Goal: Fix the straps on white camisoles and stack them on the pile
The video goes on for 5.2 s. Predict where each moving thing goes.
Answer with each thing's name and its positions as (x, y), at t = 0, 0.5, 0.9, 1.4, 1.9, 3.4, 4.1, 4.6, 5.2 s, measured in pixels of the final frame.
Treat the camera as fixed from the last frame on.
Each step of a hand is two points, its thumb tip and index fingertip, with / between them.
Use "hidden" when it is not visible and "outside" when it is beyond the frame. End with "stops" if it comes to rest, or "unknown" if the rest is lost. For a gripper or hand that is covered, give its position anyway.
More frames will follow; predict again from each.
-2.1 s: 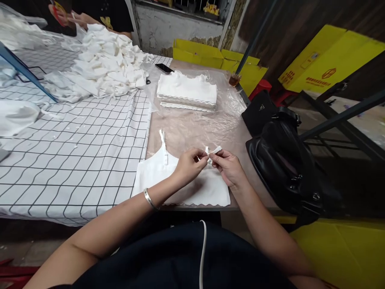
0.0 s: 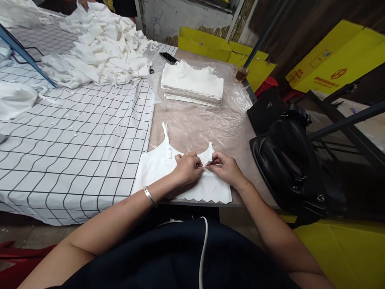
white camisole: (185, 181) (182, 180) (181, 175) (185, 180) (185, 179) (194, 75) (193, 81) (193, 81) (192, 75)
left hand: (202, 169)/(200, 170) (201, 176)/(202, 170) (207, 206)/(214, 189) (150, 174)/(145, 173) (144, 175)/(135, 179) (171, 78)/(168, 75) (179, 73)/(178, 72) (173, 81)/(164, 85) (176, 76)/(171, 83)
right hand: (206, 166)/(210, 163) (203, 162)/(210, 156) (209, 134)/(214, 129) (223, 156)/(232, 161) (221, 183)/(231, 186) (216, 88)/(221, 88) (207, 82)/(209, 78) (212, 104)/(208, 87) (207, 90)/(209, 82)

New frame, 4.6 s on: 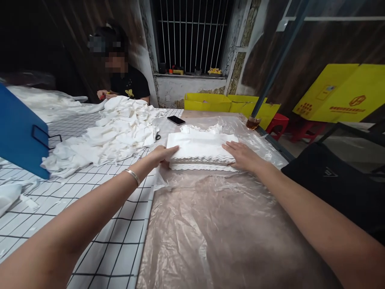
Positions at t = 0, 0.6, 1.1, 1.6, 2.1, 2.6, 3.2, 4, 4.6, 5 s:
white camisole: hidden hidden (129, 138) (72, 113) outside outside hidden (251, 265) hidden hidden
left hand: (178, 147)/(170, 150) (182, 141)/(177, 147) (136, 139)/(131, 136) outside/(9, 39) unknown
right hand: (229, 164)/(220, 145) (220, 150)/(219, 139) (230, 142)/(233, 134) (236, 207)/(237, 186) outside/(167, 280) outside/(188, 280) unknown

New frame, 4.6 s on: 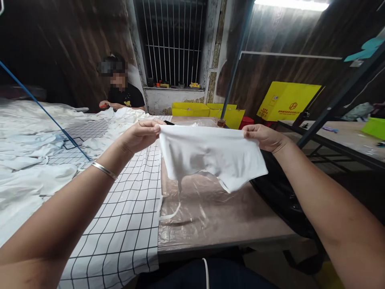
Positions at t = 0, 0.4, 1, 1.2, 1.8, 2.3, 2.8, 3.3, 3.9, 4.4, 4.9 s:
white camisole: (211, 154) (202, 124) (223, 153) (200, 179) (197, 161) (198, 188) (197, 178) (194, 138) (200, 187) (199, 204) (202, 211)
left hand: (165, 128)/(162, 131) (159, 102)/(160, 107) (171, 152)/(156, 162) (173, 167)/(160, 176) (167, 168)/(170, 159) (177, 191)/(175, 185) (173, 180)/(182, 172) (169, 122)/(162, 120) (170, 198)/(175, 190) (166, 222)/(167, 219) (164, 230)/(167, 229)
right hand: (243, 137)/(244, 139) (253, 118)/(252, 122) (301, 97)/(283, 124) (241, 172)/(249, 176) (229, 169)/(236, 171) (204, 202)/(209, 208) (199, 177)/(199, 179) (218, 141)/(220, 141) (231, 189)/(228, 188) (240, 219)/(237, 219) (248, 223)/(251, 223)

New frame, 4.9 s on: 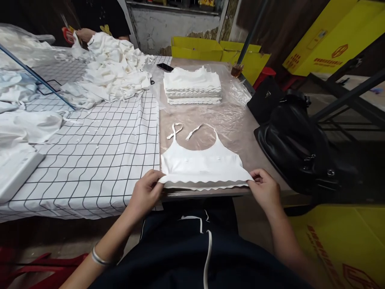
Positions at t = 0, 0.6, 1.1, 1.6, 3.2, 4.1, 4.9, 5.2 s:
white camisole: (203, 166) (180, 190) (197, 156) (187, 144) (204, 129) (175, 141) (197, 138) (205, 121)
left hand: (164, 181)/(167, 180) (173, 170)/(185, 170) (197, 138)/(205, 129) (184, 116)/(187, 103) (161, 144)/(175, 129) (149, 125)/(151, 120) (208, 89)/(208, 94) (205, 66)/(204, 63)
right hand: (248, 179)/(250, 179) (243, 166)/(228, 176) (208, 149)/(194, 145) (205, 152)/(185, 133) (236, 96)/(239, 100) (202, 133)/(208, 129) (204, 101)/(189, 89) (244, 96)/(213, 88)

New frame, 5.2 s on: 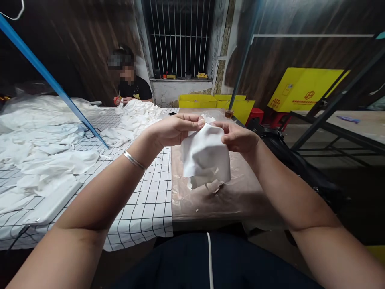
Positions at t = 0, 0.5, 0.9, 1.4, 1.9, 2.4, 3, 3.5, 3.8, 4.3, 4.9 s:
white camisole: (206, 153) (191, 162) (196, 146) (201, 140) (206, 107) (211, 187) (209, 188) (208, 193) (208, 193) (207, 194) (200, 179)
left hand: (204, 127)/(203, 127) (183, 102)/(190, 103) (202, 97)/(202, 98) (161, 124)/(159, 119) (170, 102)/(169, 107) (174, 206)/(183, 206) (180, 187)/(180, 188) (206, 197)/(204, 183) (208, 199)/(204, 183) unknown
right hand: (222, 141)/(209, 135) (213, 143)/(200, 134) (211, 163)/(203, 158) (241, 140)/(243, 140) (250, 108)/(250, 107) (256, 204)/(248, 202) (245, 201)/(240, 195) (188, 157)/(194, 157) (192, 147)/(191, 150) (185, 149)/(186, 149) (198, 184)/(192, 184)

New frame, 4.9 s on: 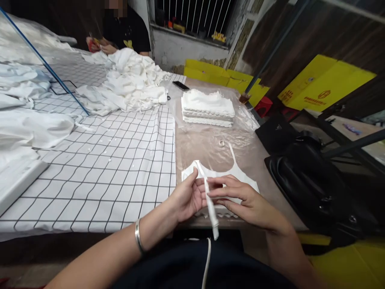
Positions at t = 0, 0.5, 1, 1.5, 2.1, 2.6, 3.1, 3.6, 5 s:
white camisole: (220, 186) (225, 194) (220, 195) (215, 195) (216, 196) (217, 197) (214, 193) (218, 192) (217, 192)
left hand: (198, 170)/(217, 181) (203, 160)/(209, 156) (200, 151)/(201, 155) (207, 184)/(204, 180) (208, 182)/(203, 184) (207, 181)/(203, 183) (203, 182)/(194, 178) (208, 220)/(205, 221) (232, 199)/(232, 196)
right hand: (221, 196)/(211, 193) (209, 203)/(201, 207) (216, 190)/(211, 189) (220, 159)/(222, 155) (211, 179)/(211, 175) (205, 176)/(208, 173) (196, 143)/(200, 140) (247, 206)/(248, 207) (236, 134)/(239, 133)

